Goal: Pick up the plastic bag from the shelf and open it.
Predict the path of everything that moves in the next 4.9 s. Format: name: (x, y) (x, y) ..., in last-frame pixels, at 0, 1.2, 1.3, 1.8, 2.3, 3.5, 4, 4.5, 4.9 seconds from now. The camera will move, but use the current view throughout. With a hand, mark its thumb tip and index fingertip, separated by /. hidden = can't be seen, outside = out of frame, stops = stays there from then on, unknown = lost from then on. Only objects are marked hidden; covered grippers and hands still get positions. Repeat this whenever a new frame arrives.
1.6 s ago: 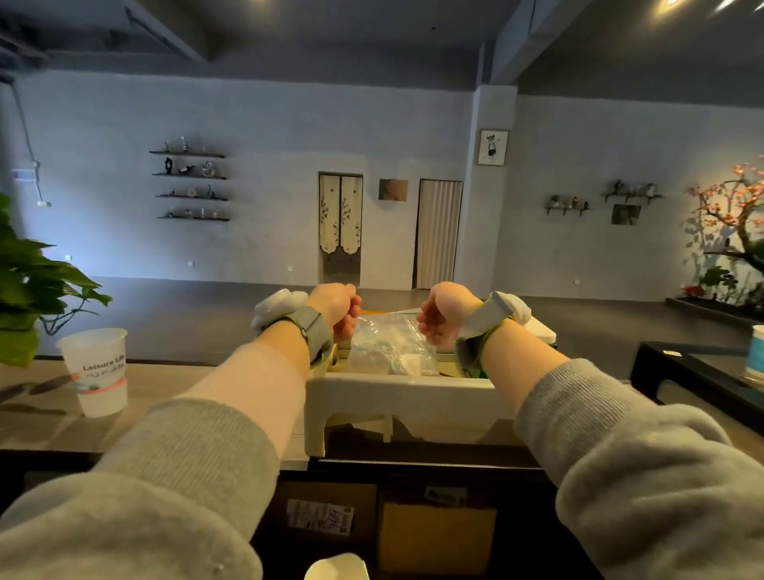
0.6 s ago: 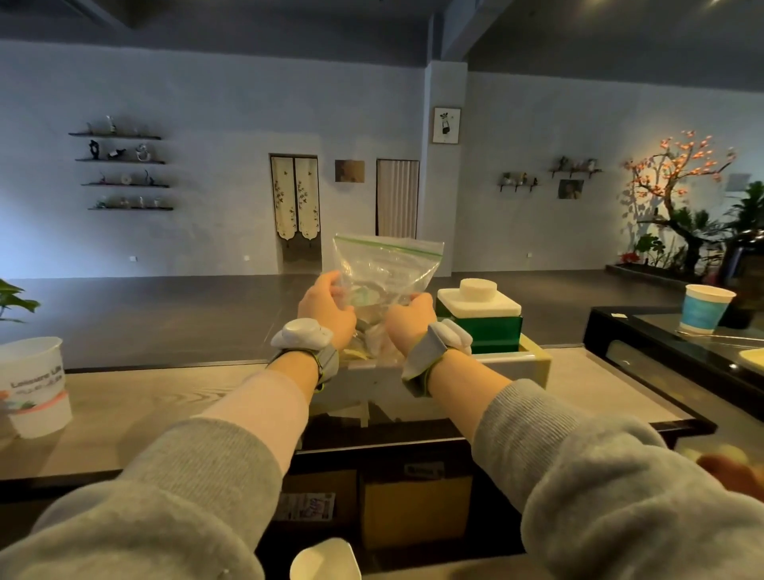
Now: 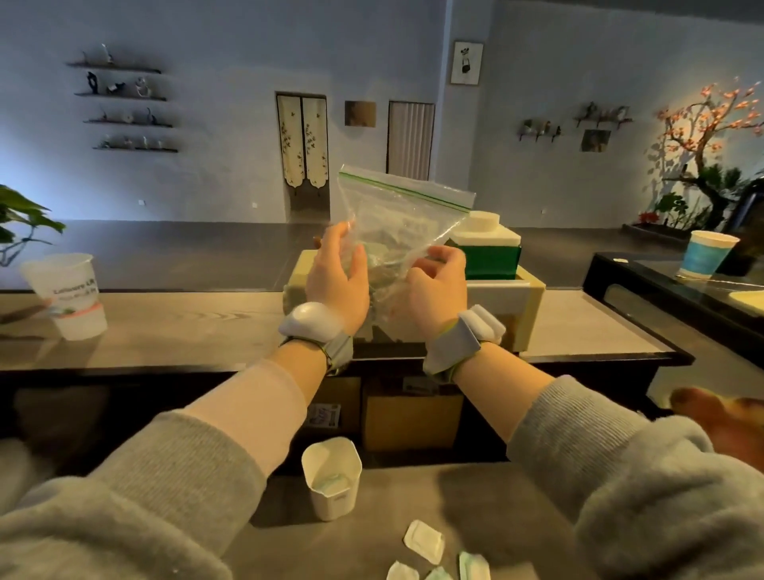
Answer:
clear zip bag: (392, 239) outside outside outside outside (384, 561) (393, 538) (373, 512) (388, 522)
pile of white and teal packets: (380, 273) outside outside outside hidden outside (404, 574) (370, 559) (335, 557)
left hand: (359, 243)/(351, 220) (339, 554)/(368, 542) (342, 561)/(369, 555) (351, 550)/(351, 531) (421, 566)/outside (339, 498)/(334, 529) (308, 513)/(334, 537) (341, 531)/(380, 539) (333, 514)/(359, 528)
right hand: (415, 270)/(428, 247) (415, 523)/(419, 532) (415, 542)/(416, 551) (431, 557)/(428, 564) outside (428, 499)/(444, 507) (421, 468)/(439, 477) (435, 448)/(446, 449) (458, 491)/(455, 477)

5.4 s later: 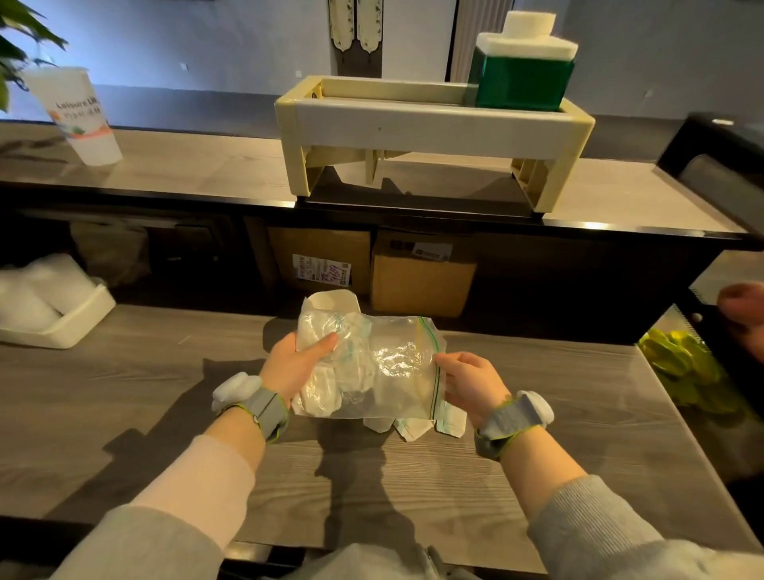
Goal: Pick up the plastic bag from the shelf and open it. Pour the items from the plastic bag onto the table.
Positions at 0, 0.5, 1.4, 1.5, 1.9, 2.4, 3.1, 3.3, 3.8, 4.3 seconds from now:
clear zip bag: (368, 366) (364, 377) (358, 357) (358, 354) (366, 336) (440, 366) (503, 385) stops
pile of white and teal packets: (332, 365) (349, 374) (378, 414) (375, 433) (416, 404) stops
left hand: (337, 335)/(331, 336) (352, 336)/(334, 337) (360, 297)/(355, 303) (360, 291)/(358, 299) (356, 272)/(359, 279) (361, 349)/(345, 343) (377, 411)/(393, 401) (362, 417)/(388, 424) (359, 460)/(384, 437) (334, 425)/(334, 420)
right hand: (434, 356)/(436, 365) (426, 389)/(424, 392) (409, 395)/(409, 399) (408, 388)/(408, 392) (426, 349)/(397, 368) (483, 397)/(480, 385) (555, 406)/(582, 405) (493, 398)/(490, 392) (413, 431)/(405, 427) (392, 422)/(384, 419)

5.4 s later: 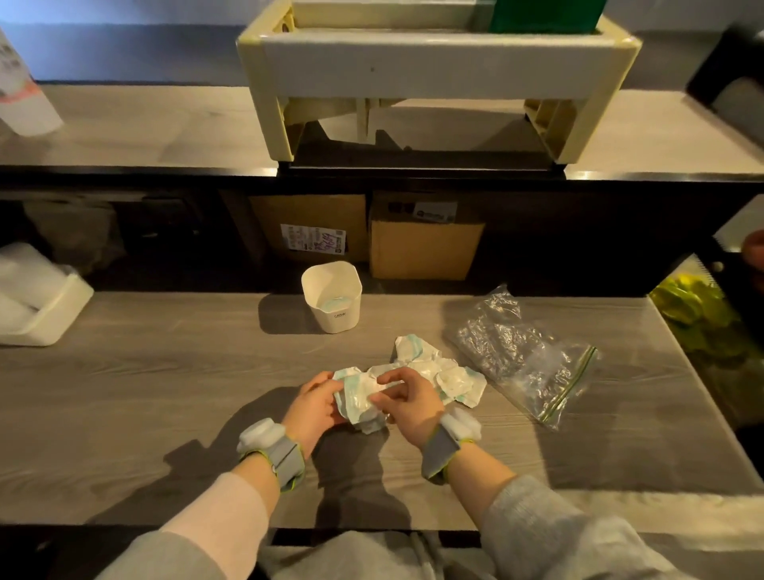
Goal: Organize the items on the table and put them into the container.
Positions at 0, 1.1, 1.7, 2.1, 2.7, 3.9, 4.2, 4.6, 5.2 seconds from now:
stack of white and teal packets: (358, 395) (315, 390) (317, 404) (329, 405) (309, 391) (301, 393) (300, 393) (308, 387) (342, 392)
left hand: (345, 385)/(350, 375) (316, 379)/(320, 377) (318, 391)/(324, 393) (322, 390)/(331, 388) (317, 398)/(309, 382) (306, 401)/(299, 384) (303, 401)/(296, 386) (313, 396)/(310, 376) (330, 384)/(339, 381)
right hand: (369, 397)/(378, 386) (371, 406)/(386, 400) (359, 428)/(375, 422) (343, 410)/(351, 406) (356, 412)/(382, 402) (359, 391)/(358, 376) (363, 410)/(365, 391) (361, 387)/(369, 383) (355, 395)/(355, 389)

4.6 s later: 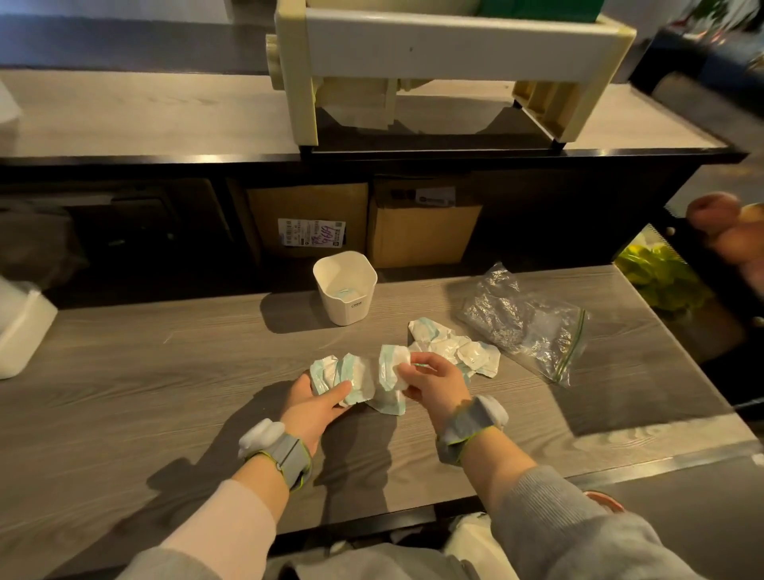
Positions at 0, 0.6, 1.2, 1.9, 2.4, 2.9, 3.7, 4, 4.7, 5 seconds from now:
small white container: (345, 287) (345, 287) (345, 287) (344, 284) (354, 294) (382, 349) (392, 390) (389, 386) (322, 349) (317, 347)
stack of white and teal packets: (340, 378) (380, 376) (386, 366) (405, 353) (408, 347) (403, 320) (384, 403) (381, 397) (321, 354) (321, 354)
pile of white and teal packets: (452, 349) (452, 349) (452, 349) (452, 349) (452, 349) (452, 349) (452, 349) (452, 349) (452, 349) (437, 356)
left hand: (349, 386)/(339, 367) (370, 369)/(375, 366) (370, 354)/(376, 358) (353, 316)/(304, 263) (367, 317)/(327, 276) (387, 388)/(365, 319) (408, 440)/(391, 361) (404, 436)/(387, 358) (330, 385)/(294, 328) (326, 385)/(290, 329)
right hand: (398, 369)/(403, 364) (395, 377)/(392, 371) (391, 369)/(394, 364) (409, 353)/(406, 351) (412, 343)/(413, 343) (408, 318)/(419, 307) (394, 397)/(382, 380) (388, 388)/(380, 373) (428, 352)/(423, 342) (438, 387)/(417, 356)

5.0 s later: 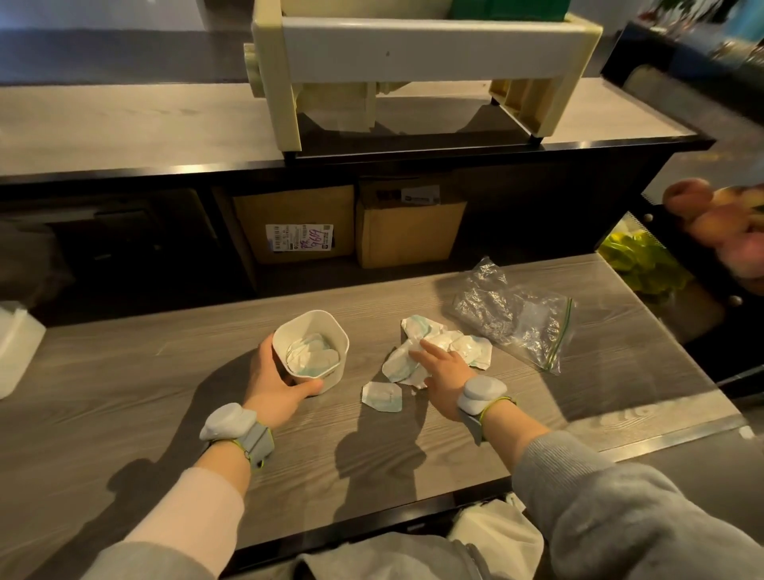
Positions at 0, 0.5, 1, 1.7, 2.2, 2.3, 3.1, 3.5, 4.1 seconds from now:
stack of white and teal packets: hidden hidden hidden (360, 421) (392, 412) (391, 416) (373, 418) (375, 418) (380, 417)
pile of white and teal packets: (430, 352) (433, 366) (445, 361) stops
left hand: (322, 387)/(284, 334) (337, 431)/(328, 416) (362, 423)/(373, 382) (367, 414)/(360, 410) (376, 400)/(379, 403) (385, 403)/(385, 406) (373, 415)/(372, 405) (375, 414)/(374, 406) (380, 413)/(380, 405)
right hand: (432, 383)/(411, 353) (445, 419)/(408, 394) (407, 406)/(394, 378) (406, 394)/(402, 389) (400, 414)/(404, 404) (397, 417)/(404, 406) (453, 407)/(449, 386) (468, 385)/(478, 385) (432, 395)/(448, 368)

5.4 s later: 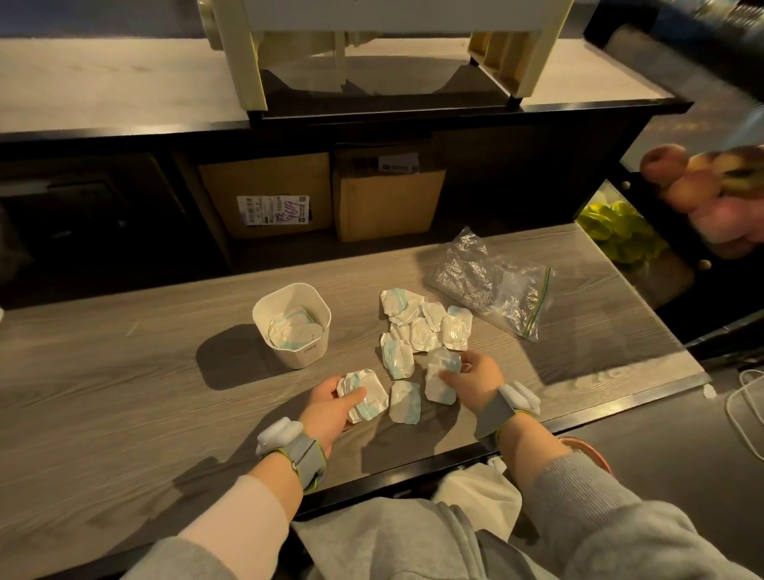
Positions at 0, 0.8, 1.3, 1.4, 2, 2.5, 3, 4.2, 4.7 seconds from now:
small white container: (292, 324) (292, 324) (292, 324) (292, 324) (292, 324) (292, 324) (302, 322) (375, 347) (376, 349)
stack of white and teal packets: (363, 395) (362, 399) (381, 388) (382, 392) (388, 387) (389, 372) (399, 346) (372, 357) (369, 365)
left hand: (363, 392)/(362, 384) (365, 395)/(360, 386) (362, 392)/(365, 377) (367, 388)/(367, 375) (380, 378)/(385, 378) (374, 362)/(377, 353) (326, 356)/(282, 273) (402, 391)/(362, 287) (401, 394)/(366, 287)
right hand: (441, 374)/(448, 367) (406, 403)/(425, 398) (399, 388)/(401, 371) (398, 392)/(403, 376) (396, 380)/(387, 368) (392, 370)/(380, 364) (402, 345)/(392, 334) (382, 354)/(375, 332) (378, 363)/(370, 343)

